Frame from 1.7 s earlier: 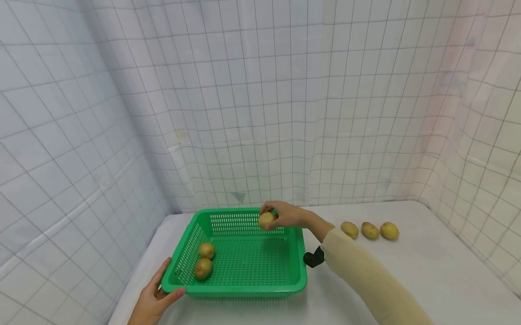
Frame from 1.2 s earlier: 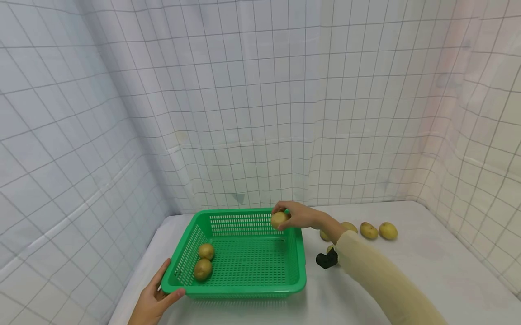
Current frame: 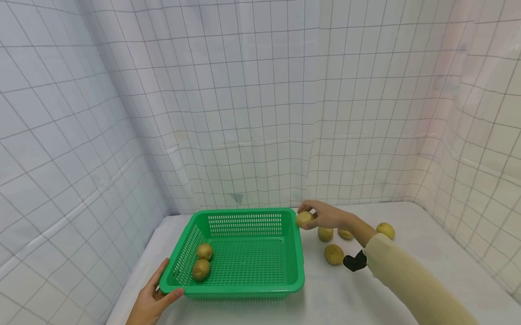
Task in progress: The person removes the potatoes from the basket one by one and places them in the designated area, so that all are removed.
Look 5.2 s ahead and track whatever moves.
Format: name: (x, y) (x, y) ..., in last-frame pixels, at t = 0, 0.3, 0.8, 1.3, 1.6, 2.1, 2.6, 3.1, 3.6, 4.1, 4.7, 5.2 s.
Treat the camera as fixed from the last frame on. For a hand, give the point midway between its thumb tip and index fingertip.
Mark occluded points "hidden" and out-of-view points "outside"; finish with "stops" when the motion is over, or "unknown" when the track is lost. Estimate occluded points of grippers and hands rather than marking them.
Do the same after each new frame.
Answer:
yellow potato: (304, 219) (314, 224) (327, 232) (346, 241) (352, 247) (355, 253) stops
right hand: (291, 220) (301, 224) (315, 231) (332, 240) (339, 245) (342, 251) (345, 254) (345, 247) (343, 242) (334, 236) (320, 230) (309, 229)

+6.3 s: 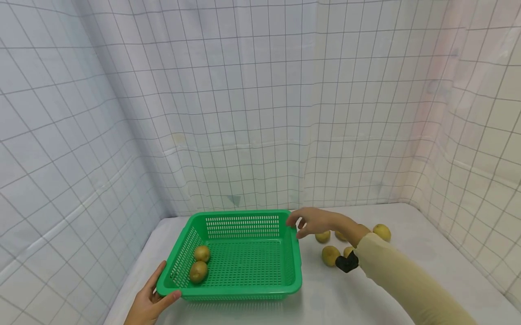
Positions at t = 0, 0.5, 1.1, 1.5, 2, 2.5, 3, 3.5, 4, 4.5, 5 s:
right hand: (283, 232) (275, 233) (263, 236) (254, 240) (243, 243) (236, 243) (226, 245) (217, 247) (202, 248) (196, 251) (200, 251)

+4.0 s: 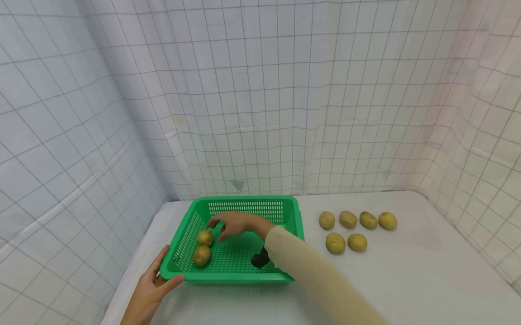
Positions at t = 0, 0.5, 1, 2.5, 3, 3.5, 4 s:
yellow potato: (205, 238) (205, 238) (211, 239) (221, 228) (227, 226) (234, 225) (242, 221)
right hand: (204, 234) (198, 237) (203, 238) (209, 230) (216, 228) (222, 227) (231, 223)

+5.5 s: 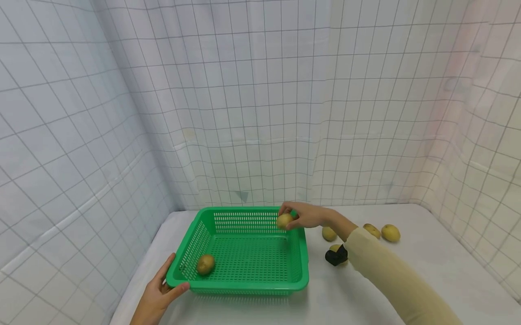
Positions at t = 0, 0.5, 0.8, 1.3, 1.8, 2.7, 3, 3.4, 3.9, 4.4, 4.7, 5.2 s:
yellow potato: (285, 221) (293, 220) (300, 220) (316, 222) (332, 228) (363, 236) (371, 237) (381, 246) (382, 254) stops
right hand: (273, 222) (281, 220) (290, 220) (305, 221) (322, 227) (350, 235) (359, 238) (369, 245) (370, 252) (371, 250) (371, 247) (365, 241)

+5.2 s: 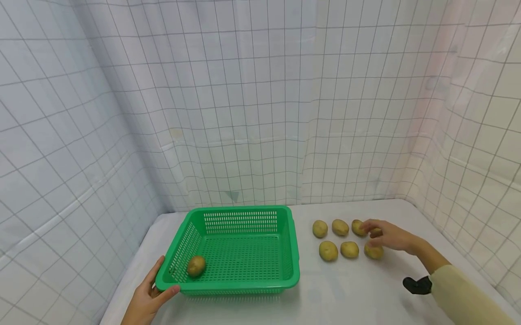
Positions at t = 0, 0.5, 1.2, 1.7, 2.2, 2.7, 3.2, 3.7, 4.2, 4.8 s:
right hand: (354, 236) (341, 231) (327, 230) (315, 224) (303, 223) (292, 221) (280, 223) (266, 225) (252, 227) (228, 233)

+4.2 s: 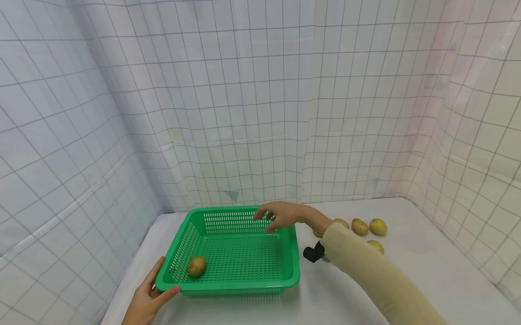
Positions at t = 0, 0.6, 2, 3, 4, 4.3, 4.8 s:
brownish potato: (196, 266) (196, 266) (197, 266) (203, 259) (221, 239) (227, 237) (240, 232)
right hand: (251, 227) (227, 233) (188, 265) (195, 259) (213, 240) (218, 239) (231, 232)

